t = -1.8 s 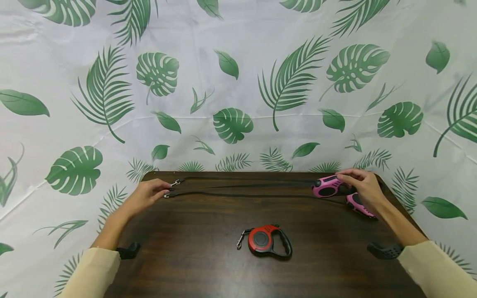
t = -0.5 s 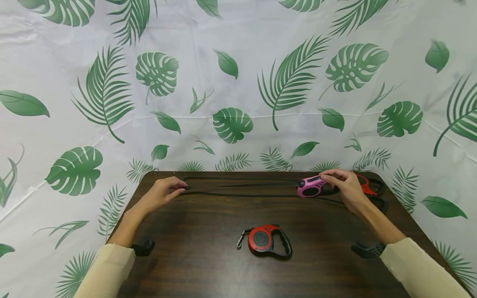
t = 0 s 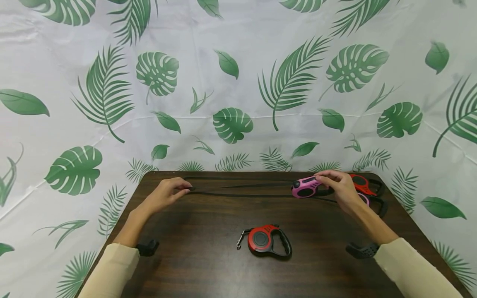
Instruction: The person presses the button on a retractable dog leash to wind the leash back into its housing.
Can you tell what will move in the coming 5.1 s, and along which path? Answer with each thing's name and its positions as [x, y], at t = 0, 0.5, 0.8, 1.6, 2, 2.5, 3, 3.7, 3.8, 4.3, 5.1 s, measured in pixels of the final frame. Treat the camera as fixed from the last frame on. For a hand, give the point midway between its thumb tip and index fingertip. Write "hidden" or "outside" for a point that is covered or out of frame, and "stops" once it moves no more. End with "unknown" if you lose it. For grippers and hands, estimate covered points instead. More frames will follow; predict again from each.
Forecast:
pink retractable dog leash: [309, 187] [302, 188] [299, 187] [292, 188] [288, 189] [283, 190] [280, 192] [274, 194] [274, 194] [270, 196] [269, 197]
left hand: [192, 190] [198, 190] [202, 190] [212, 190] [215, 190] [223, 192] [230, 193] [240, 195] [241, 196] [245, 197] [251, 199]
right hand: [318, 176] [312, 176] [309, 176] [301, 177] [299, 178] [294, 180] [290, 181] [284, 183] [283, 184] [280, 185] [278, 187]

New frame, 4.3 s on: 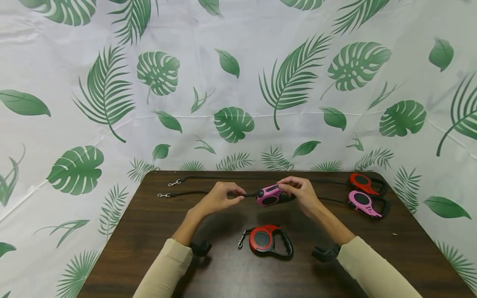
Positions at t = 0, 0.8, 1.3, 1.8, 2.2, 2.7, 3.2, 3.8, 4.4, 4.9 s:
pink retractable dog leash: [271, 195] [270, 197] [268, 199] [262, 205] [261, 209] [261, 211] stops
left hand: [246, 197] [252, 198] [256, 200] [255, 203] [253, 204] [253, 206] [254, 209] [247, 206] [227, 201] [211, 200]
right hand: [281, 185] [279, 187] [275, 187] [269, 192] [267, 195] [268, 201] [270, 203] [275, 205] [290, 203] [309, 204]

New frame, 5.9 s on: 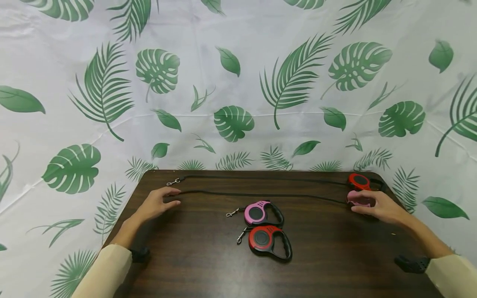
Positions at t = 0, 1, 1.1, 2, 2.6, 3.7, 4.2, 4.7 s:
left hand: [182, 197] [175, 194] [175, 194] [177, 195] [177, 195] [176, 194] [173, 189] [169, 188]
right hand: [352, 203] [369, 209] [369, 210] [366, 211] [366, 209] [369, 203] [371, 194] [373, 192]

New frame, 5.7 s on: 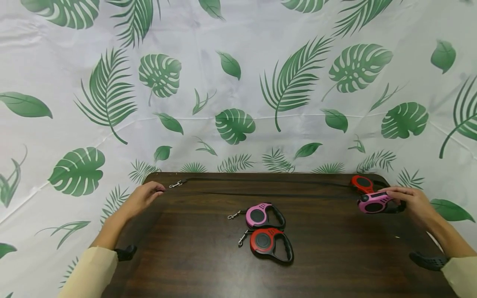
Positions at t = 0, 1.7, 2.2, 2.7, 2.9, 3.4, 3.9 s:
pink retractable dog leash: [377, 202] [375, 200] [373, 199] [369, 199] [367, 199] [362, 198] [355, 197]

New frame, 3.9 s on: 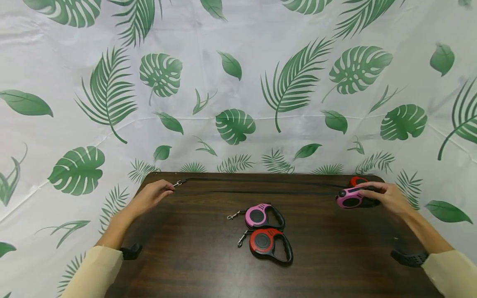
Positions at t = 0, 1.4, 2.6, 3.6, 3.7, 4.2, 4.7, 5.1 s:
pink retractable dog leash: [354, 198] [334, 196] [315, 195] [303, 196] [302, 196] [295, 196] [288, 196] [283, 196]
left hand: [175, 191] [191, 190] [203, 191] [212, 192] [213, 192] [218, 193] [223, 193] [227, 194]
right hand: [360, 190] [340, 189] [320, 187] [310, 188] [308, 188] [301, 189] [295, 189] [289, 189]

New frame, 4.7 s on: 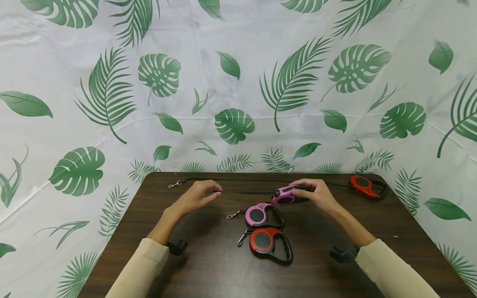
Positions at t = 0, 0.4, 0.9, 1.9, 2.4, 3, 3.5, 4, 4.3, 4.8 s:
pink retractable dog leash: [287, 195] [282, 196] [278, 196] [268, 198] [267, 198] [271, 198] [279, 200] [296, 202] [306, 206] [312, 209]
left hand: [223, 193] [227, 194] [233, 195] [248, 198] [253, 198] [259, 199] [273, 197] [290, 198] [298, 202] [304, 205]
right hand: [294, 188] [288, 189] [284, 189] [274, 191] [273, 192] [276, 191] [284, 190] [301, 190] [310, 193] [315, 197]

